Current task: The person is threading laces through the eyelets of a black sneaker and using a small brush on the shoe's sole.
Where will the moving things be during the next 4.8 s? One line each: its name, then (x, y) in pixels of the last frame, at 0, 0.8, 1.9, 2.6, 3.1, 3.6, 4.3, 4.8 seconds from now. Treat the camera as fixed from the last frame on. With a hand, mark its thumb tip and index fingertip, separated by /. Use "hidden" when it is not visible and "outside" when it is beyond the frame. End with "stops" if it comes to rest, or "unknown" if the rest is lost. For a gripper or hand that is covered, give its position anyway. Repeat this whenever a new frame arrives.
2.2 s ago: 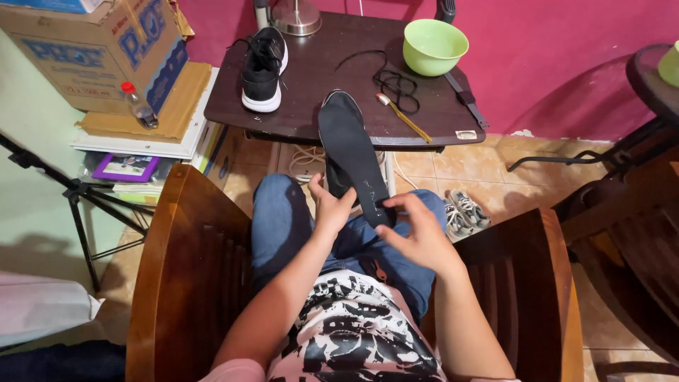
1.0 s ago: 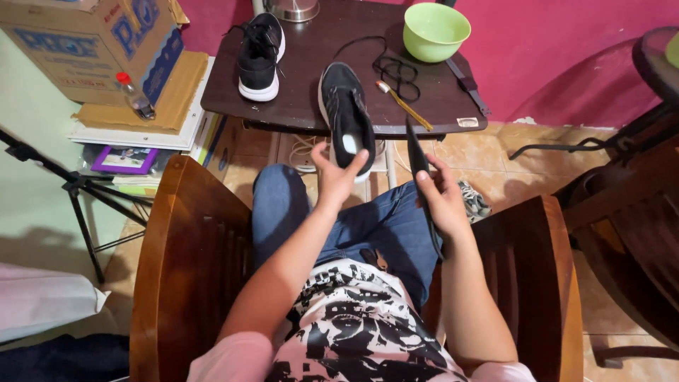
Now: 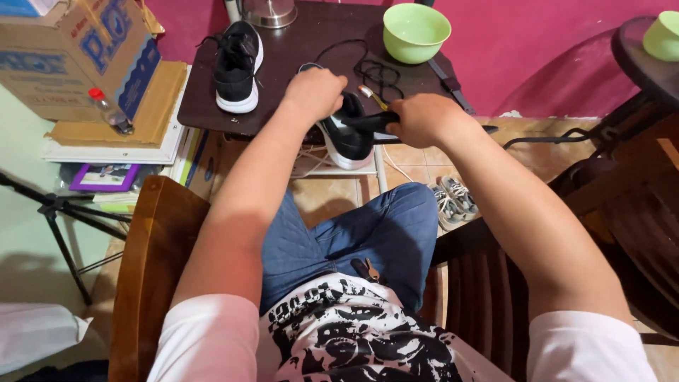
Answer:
black sneaker with white sole: (339, 125) (330, 120) (324, 108) (326, 113) (331, 114) (329, 111) (336, 115) (363, 124)
black insole: (387, 123) (391, 122) (347, 142) (346, 146) (345, 153) (339, 153) (349, 147) (337, 152)
left hand: (337, 96)/(334, 90) (332, 90)/(336, 84) (340, 101)/(334, 96) (338, 107)/(333, 102) (341, 109)/(335, 104) (335, 110)/(328, 107) (347, 139)/(319, 100) (332, 174)/(315, 145)
right hand: (390, 128)/(396, 118) (348, 97)/(348, 96) (343, 127)/(347, 125) (343, 141)/(349, 136) (345, 144)/(348, 145) (349, 149)/(351, 156) (365, 159)/(350, 144) (344, 190)/(332, 169)

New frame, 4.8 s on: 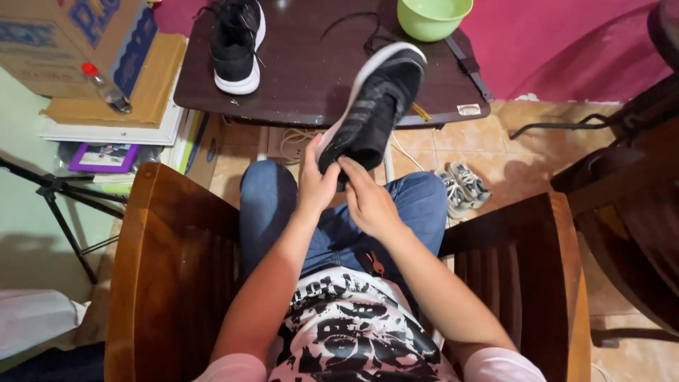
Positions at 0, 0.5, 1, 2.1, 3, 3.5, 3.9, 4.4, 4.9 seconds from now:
black sneaker with white sole: (371, 111) (370, 137) (371, 101) (355, 84) (375, 105) (340, 105) (328, 133) (328, 129) (343, 123)
black insole: (343, 141) (329, 148) hidden (320, 119) (336, 146) (346, 161) (332, 160) (333, 179) hidden
left hand: (337, 163)/(319, 132) (317, 132)/(316, 117) (312, 103)/(305, 81) (299, 114)/(296, 94) (367, 213)/(320, 160) (341, 189)/(305, 143) (325, 176)/(298, 144) (332, 176)/(302, 121) (340, 205)/(273, 144)
right hand: (349, 183)/(338, 160) (348, 176)/(345, 171) (323, 160)/(310, 116) (373, 137)/(371, 113) (348, 175)/(363, 138) (351, 166)/(356, 138) (354, 161)/(347, 151) (355, 185)/(370, 146) (359, 194)/(376, 157)

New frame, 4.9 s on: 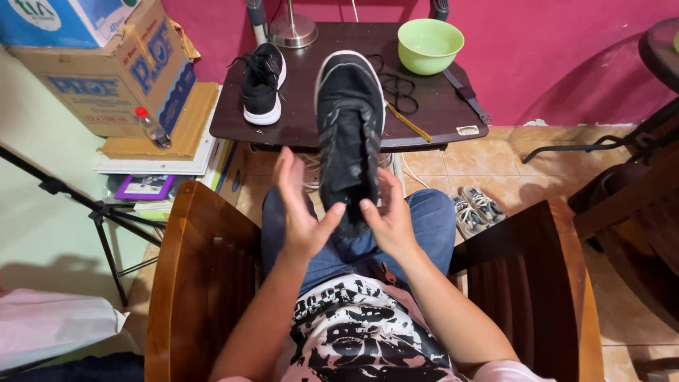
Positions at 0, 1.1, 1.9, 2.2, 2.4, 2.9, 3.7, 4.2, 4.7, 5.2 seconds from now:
black sneaker with white sole: (349, 140) (319, 150) (309, 155) (322, 149) (322, 148) (333, 153) (324, 155) (334, 156) (334, 148) (328, 149)
yellow toothbrush: (406, 121) (389, 88) (381, 92) (361, 111) (387, 138) (384, 113) (357, 175) (361, 158) (350, 138) (358, 139)
left hand: (346, 204)/(290, 154) (318, 204)/(292, 169) (309, 204)/(274, 171) (319, 206)/(287, 165) (319, 205)/(286, 163) (327, 204)/(299, 165) (312, 192)/(305, 178) (315, 195)/(313, 178) (331, 206)/(302, 166) (327, 209)/(297, 166)
right hand: (364, 200)/(378, 169) (416, 116)/(416, 101) (408, 126)/(398, 107) (393, 134)/(384, 119) (411, 152)/(397, 136) (412, 146)/(403, 127) (385, 177)/(374, 171) (395, 160)/(382, 156) (383, 154)/(374, 149) (393, 156)/(384, 146)

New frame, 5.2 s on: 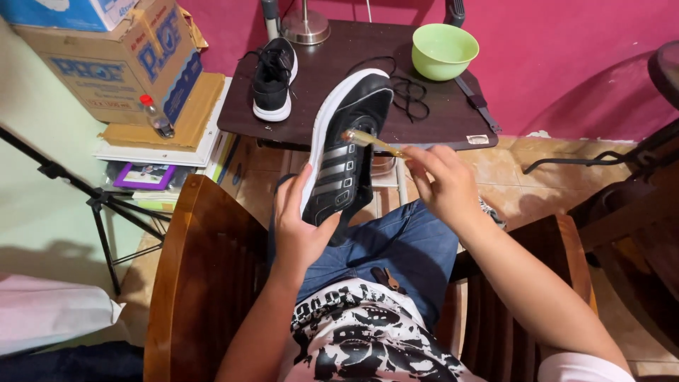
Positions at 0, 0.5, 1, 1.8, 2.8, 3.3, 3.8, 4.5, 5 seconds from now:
black sneaker with white sole: (344, 152) (341, 155) (322, 152) (328, 149) (354, 154) (350, 154) (348, 159) (343, 161) (335, 158)
yellow toothbrush: (378, 144) (374, 148) (345, 179) (352, 184) (375, 161) (383, 185) (382, 181) (366, 201) (403, 182)
left hand: (339, 213)/(312, 168) (331, 202)/(305, 168) (307, 194)/(288, 165) (315, 202)/(289, 165) (341, 212)/(314, 171) (338, 216)/(330, 184) (324, 216)/(326, 186) (276, 206)/(315, 179) (262, 209)/(313, 186)
right hand: (410, 163)/(401, 152) (404, 172)/(396, 163) (376, 197)/(365, 192) (382, 200)/(373, 194) (404, 184)/(396, 171) (399, 207)/(395, 192) (404, 207)/(398, 192) (393, 216)/(384, 205) (404, 202)/(402, 196)

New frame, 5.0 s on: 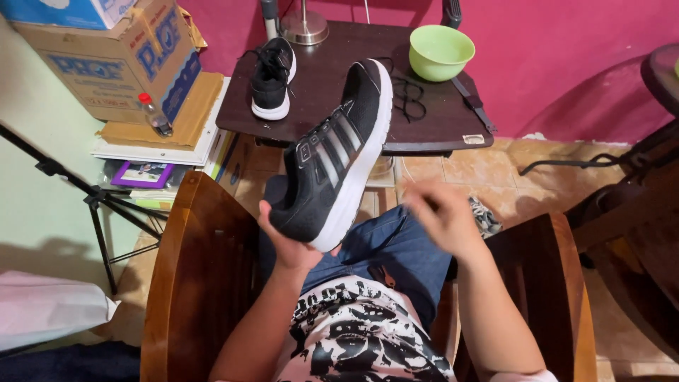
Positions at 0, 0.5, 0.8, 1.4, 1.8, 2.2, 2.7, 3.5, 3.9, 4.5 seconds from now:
black sneaker with white sole: (334, 157) (326, 156) (333, 151) (341, 151) (317, 131) (313, 121) (328, 120) (373, 142) (386, 143) (378, 145)
black insole: hidden hidden hidden hidden (311, 173) (318, 167) (328, 169) hidden hidden hidden
yellow toothbrush: (401, 180) (395, 162) (373, 181) (358, 202) (362, 189) (367, 177) (373, 196) (382, 211) (390, 206) (422, 159)
left hand: (261, 207)/(312, 185) (261, 207)/(323, 184) (269, 206)/(308, 169) (307, 223)/(328, 187) (357, 214)/(318, 173) (355, 200)/(294, 148) (355, 212)/(298, 135) (336, 234)/(347, 143) (331, 227)/(355, 150) (324, 203)/(345, 154)
right hand: (402, 200)/(400, 194) (414, 190)/(413, 173) (402, 200)/(394, 191) (392, 209)/(380, 203) (388, 205)/(381, 190) (390, 200)/(386, 183) (401, 201)/(392, 189) (411, 218)/(402, 210) (419, 218)/(416, 209) (439, 189)/(437, 178)

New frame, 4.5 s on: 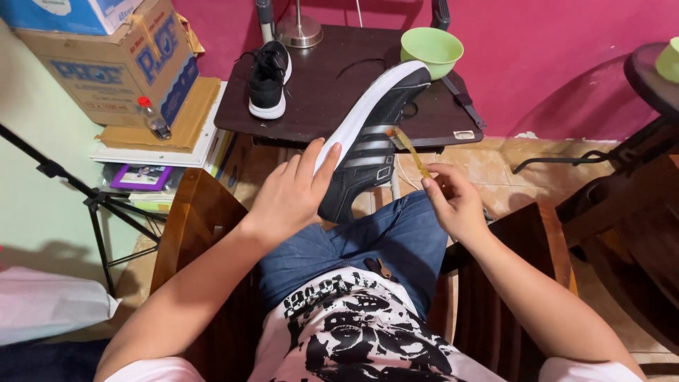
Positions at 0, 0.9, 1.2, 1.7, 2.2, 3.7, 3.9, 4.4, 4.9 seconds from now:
black sneaker with white sole: (369, 138) (373, 155) (372, 156) (377, 158) (328, 98) (378, 168) (375, 168) (298, 120) (325, 106)
yellow toothbrush: (412, 152) (445, 140) (425, 147) (438, 139) (432, 160) (426, 167) (413, 176) (423, 156) (391, 146)
left hand: (319, 196)/(338, 146) (316, 175)/(343, 161) (317, 175)/(342, 161) (322, 179)/(351, 165) (328, 202)/(299, 133) (308, 218)/(339, 194) (303, 219)/(342, 191) (278, 197)/(268, 171) (327, 141)/(293, 120)
right hand: (428, 180)/(426, 169) (449, 173)/(452, 152) (431, 181)/(432, 161) (443, 173)/(443, 151) (442, 189)/(434, 172) (439, 191)/(433, 177) (430, 195)/(423, 187) (437, 176)/(434, 161) (406, 165)/(400, 152)

